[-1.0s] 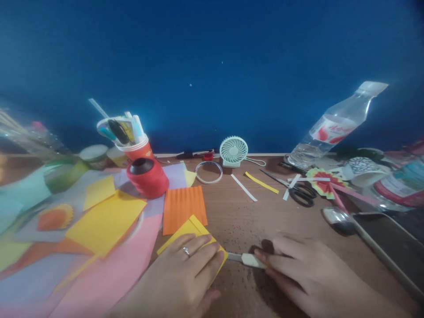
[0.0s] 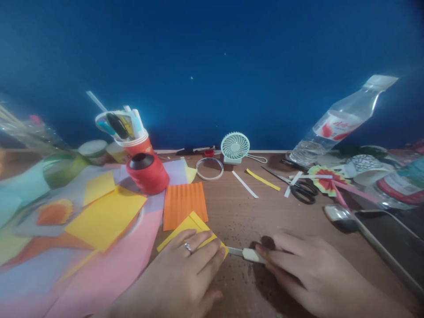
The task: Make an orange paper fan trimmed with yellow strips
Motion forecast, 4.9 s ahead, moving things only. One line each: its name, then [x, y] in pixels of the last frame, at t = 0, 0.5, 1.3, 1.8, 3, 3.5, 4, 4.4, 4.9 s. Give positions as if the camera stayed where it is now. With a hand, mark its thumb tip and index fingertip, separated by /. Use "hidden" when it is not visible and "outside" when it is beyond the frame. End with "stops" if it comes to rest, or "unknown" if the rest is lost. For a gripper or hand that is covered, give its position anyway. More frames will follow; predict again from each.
yellow paper sheet: [192, 235] [192, 234] [192, 235] [214, 252] [222, 276] [223, 277] [221, 279] [223, 277] [225, 277]
left hand: [222, 288]/[229, 254] [222, 290]/[229, 254] [221, 288]/[229, 254] [214, 276]/[221, 247] [211, 284]/[224, 254] [222, 290]/[227, 253] [207, 268]/[217, 250] [206, 271]/[220, 247] [213, 269]/[225, 247]
right hand: [273, 257]/[257, 253] [270, 256]/[256, 252] [266, 252]/[254, 251] [266, 251]/[257, 254] [274, 254]/[266, 260] [271, 252]/[263, 257] [271, 251]/[260, 253] [277, 254]/[271, 261] [275, 252]/[270, 263]

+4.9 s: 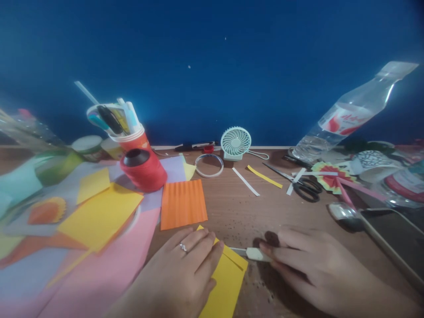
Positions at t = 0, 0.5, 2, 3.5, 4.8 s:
white utility knife: [257, 254] [255, 253] [257, 251] [258, 252] [251, 247]
left hand: [212, 270]/[225, 247] [213, 270]/[224, 247] [212, 270]/[220, 241] [213, 277]/[223, 244] [218, 285]/[222, 251]
right hand: [277, 253]/[272, 263] [274, 252]/[270, 262] [277, 251]/[269, 256] [279, 252]/[269, 257] [270, 247]/[266, 256]

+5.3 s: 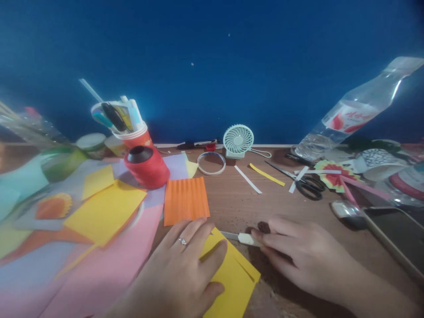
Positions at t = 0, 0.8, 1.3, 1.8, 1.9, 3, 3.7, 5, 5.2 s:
yellow paper sheet: [232, 278] [232, 279] [231, 278] [232, 277] [231, 275] [236, 277] [236, 279] [256, 294] [256, 293]
white utility knife: [248, 239] [243, 235] [242, 234] [241, 233] [240, 233] [257, 197] stops
wider yellow paper strip: hidden hidden hidden hidden hidden [234, 235] [246, 213] stops
left hand: [222, 277]/[225, 244] [221, 279]/[226, 245] [221, 279]/[226, 246] [222, 276]/[227, 244] [221, 274]/[227, 245] [223, 289]/[218, 241] [222, 289]/[218, 249] [233, 312]/[236, 282] [233, 312]/[238, 277]
right hand: [267, 241]/[262, 247] [260, 236]/[258, 243] [259, 236]/[260, 244] [257, 237]/[246, 234] [259, 235]/[247, 231] [257, 233]/[258, 240] [251, 262]/[250, 252] [255, 261]/[244, 258] [250, 260]/[246, 261]

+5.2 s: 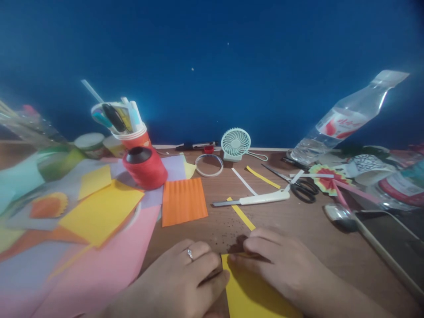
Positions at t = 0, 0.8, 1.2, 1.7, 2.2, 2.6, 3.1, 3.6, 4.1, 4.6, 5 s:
yellow paper sheet: [250, 294] [250, 296] [250, 296] [251, 295] [259, 290] [259, 285] [256, 286] [252, 286] [225, 285] [215, 297] [219, 268]
left hand: [227, 313]/[232, 278] [225, 310]/[231, 276] [223, 309]/[229, 275] [220, 304]/[230, 272] [218, 292]/[233, 274] [203, 277]/[230, 273] [209, 279]/[231, 274] [211, 302]/[235, 262] [216, 282]/[218, 265] [199, 259]/[205, 270] [189, 249]/[193, 258]
right hand: [245, 261]/[241, 262] [245, 265]/[240, 267] [245, 264]/[237, 265] [244, 263]/[236, 264] [261, 255]/[258, 260] [267, 261]/[281, 260] [267, 258]/[262, 259] [265, 263]/[269, 274] [239, 260]/[241, 273] [233, 266]/[228, 272] [254, 231]/[251, 237]

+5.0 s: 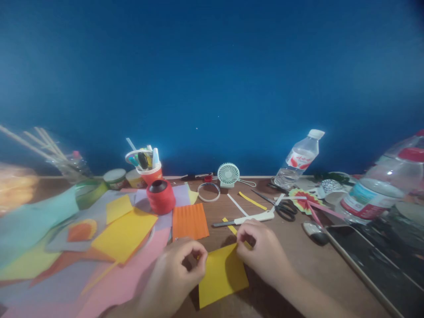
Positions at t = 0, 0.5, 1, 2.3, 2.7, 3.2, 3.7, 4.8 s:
yellow paper sheet: [222, 274] [216, 284] [232, 258] [220, 288] [219, 289] [221, 289] [220, 290] [221, 294]
white utility knife: [246, 219] [246, 219] [246, 219] [246, 220] [249, 212] [252, 220] [230, 248] [228, 244]
left hand: [199, 258]/[202, 266] [202, 259]/[210, 259] [186, 246]/[190, 250] [205, 262]/[215, 254] [207, 261]/[215, 263] [208, 265]/[215, 266] [205, 268]/[215, 263] [215, 267]/[216, 277]
right hand: [248, 243]/[245, 247] [222, 257]/[218, 266] [239, 234]/[237, 242] [254, 222]/[248, 220] [257, 219]/[251, 214] [246, 232]/[246, 229] [243, 261]/[241, 265] [231, 265]/[225, 259]

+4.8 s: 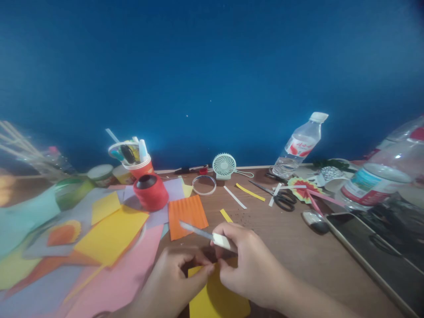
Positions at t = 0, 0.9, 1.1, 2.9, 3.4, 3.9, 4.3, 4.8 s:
yellow paper sheet: [216, 296] [211, 274] [209, 275] [202, 271] [212, 285] [213, 288] [210, 280] [210, 278]
white utility knife: [223, 241] [248, 219] [242, 234] [237, 244] [234, 250] [241, 253] [243, 255] [245, 257]
left hand: [209, 265]/[211, 276] [198, 244]/[196, 256] [198, 247]/[199, 246] [190, 241]/[197, 249] [197, 270]/[218, 247] [194, 278]/[219, 257] [202, 278]/[218, 253] [192, 281]/[218, 254]
right hand: [227, 264]/[220, 258] [239, 230]/[235, 229] [230, 246]/[234, 254] [247, 245]/[239, 245] [244, 250]/[238, 254] [252, 252]/[252, 262] [255, 257]/[257, 265] [261, 268]/[257, 263]

